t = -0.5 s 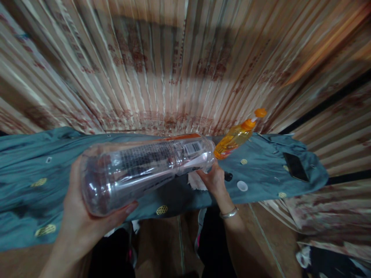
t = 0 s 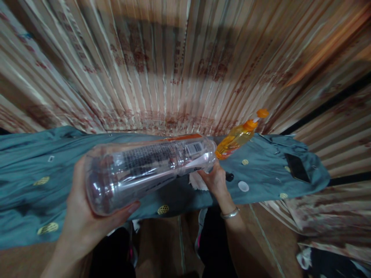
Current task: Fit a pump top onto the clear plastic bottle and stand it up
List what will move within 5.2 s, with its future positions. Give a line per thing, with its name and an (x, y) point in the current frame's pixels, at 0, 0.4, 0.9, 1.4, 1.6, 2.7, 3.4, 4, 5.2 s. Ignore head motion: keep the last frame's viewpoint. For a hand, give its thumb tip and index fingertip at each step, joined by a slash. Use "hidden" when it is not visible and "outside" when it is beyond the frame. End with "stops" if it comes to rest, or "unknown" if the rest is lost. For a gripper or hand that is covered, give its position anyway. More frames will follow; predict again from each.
left hand: (141, 199)/(108, 150) (141, 200)/(107, 149) (140, 200)/(106, 150) (140, 199)/(105, 150) (141, 198)/(106, 150) (139, 199)/(103, 148) (139, 200)/(102, 148) (139, 198)/(101, 146) (140, 196)/(98, 144)

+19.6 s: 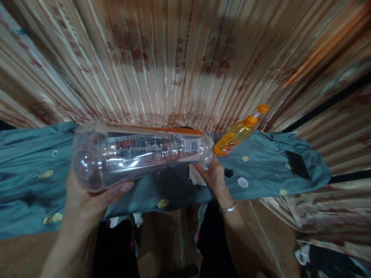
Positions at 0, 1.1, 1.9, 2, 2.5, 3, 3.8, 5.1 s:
left hand: (135, 181)/(109, 138) (129, 184)/(109, 146) (128, 180)/(109, 148) (128, 180)/(106, 146) (128, 178)/(107, 145) (127, 176)/(112, 150) (125, 178)/(112, 151) (128, 178)/(111, 148)

